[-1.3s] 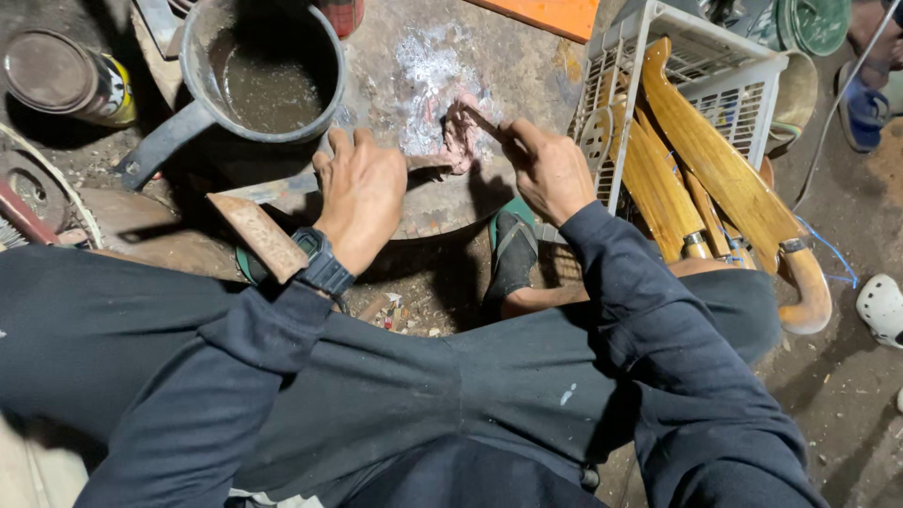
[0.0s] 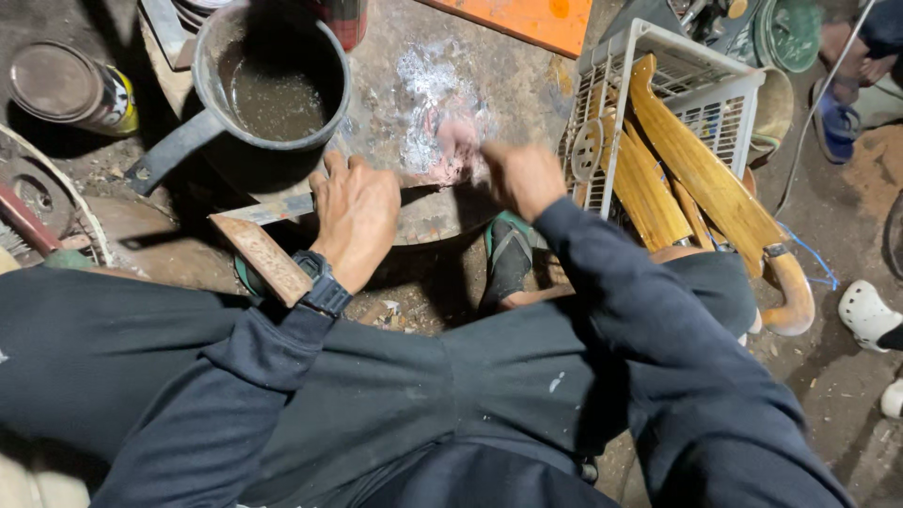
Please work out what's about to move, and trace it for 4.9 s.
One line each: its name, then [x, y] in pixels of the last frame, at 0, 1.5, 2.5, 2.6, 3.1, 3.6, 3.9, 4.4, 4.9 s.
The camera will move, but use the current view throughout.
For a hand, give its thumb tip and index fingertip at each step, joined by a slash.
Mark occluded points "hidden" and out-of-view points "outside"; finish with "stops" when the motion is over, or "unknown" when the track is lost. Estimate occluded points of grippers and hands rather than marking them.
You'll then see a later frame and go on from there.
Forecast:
metal try square: [293, 206] [289, 195] [270, 190] [267, 187] [284, 192] [304, 242] [303, 238] [305, 232] [294, 225]
lump of pink putty: [456, 145] [454, 171] [455, 166] [467, 156] [474, 136] [473, 154] [467, 160] [469, 153] [467, 147]
thin metal spatula: [483, 151] [482, 194] [462, 185] [493, 164] [496, 145] [515, 175] [481, 197] [496, 140] [499, 147]
left hand: [382, 200]/[382, 199] [374, 194]/[373, 187] [364, 186]/[370, 178] [362, 188]/[370, 178] [372, 183]/[382, 166] [393, 187]/[394, 179] [391, 184]/[391, 176] [390, 181]/[386, 171] [385, 181]/[383, 170]
right hand: [511, 171]/[495, 150] [498, 199]/[490, 172] [505, 179]/[486, 162] [502, 186]/[487, 164] [522, 169]/[511, 151] [542, 211]/[527, 176] [512, 220]/[494, 185] [529, 175]/[513, 144] [521, 171]/[512, 154]

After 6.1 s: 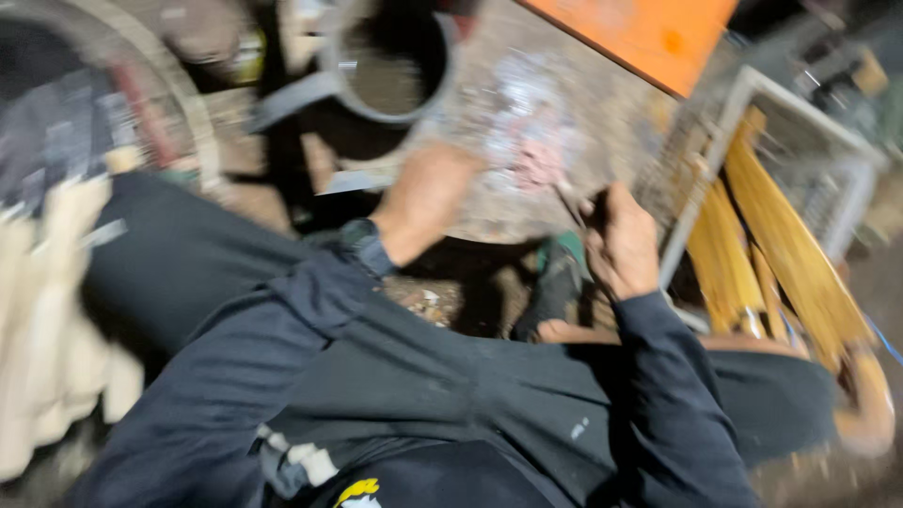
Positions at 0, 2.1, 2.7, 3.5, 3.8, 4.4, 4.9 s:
metal try square: [370, 181] [421, 200] stops
thin metal spatula: [570, 207] [656, 241] stops
sickle with pale wooden handle: hidden hidden [662, 128] [615, 142] [585, 137] [670, 196] [705, 218]
right hand: [588, 212]/[597, 210] [619, 187]/[614, 155] [579, 253]/[588, 195] [531, 252]/[542, 273] [518, 260]/[531, 275] [559, 286]/[554, 238] outside/[779, 156]

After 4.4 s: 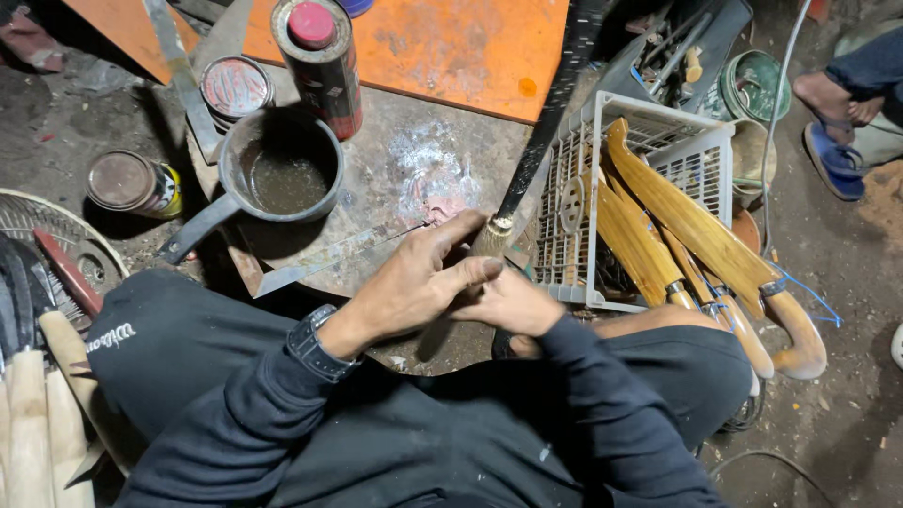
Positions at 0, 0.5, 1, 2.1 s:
sickle with pale wooden handle: [511, 202] [526, 212] [545, 218] [543, 231]
left hand: [493, 260]/[496, 219] [503, 268]/[494, 240] [501, 265]/[506, 245] [502, 266]/[502, 249]
right hand: [460, 303]/[448, 263] [644, 163]/[554, 151] [639, 147]/[573, 197] [637, 147]/[589, 217]

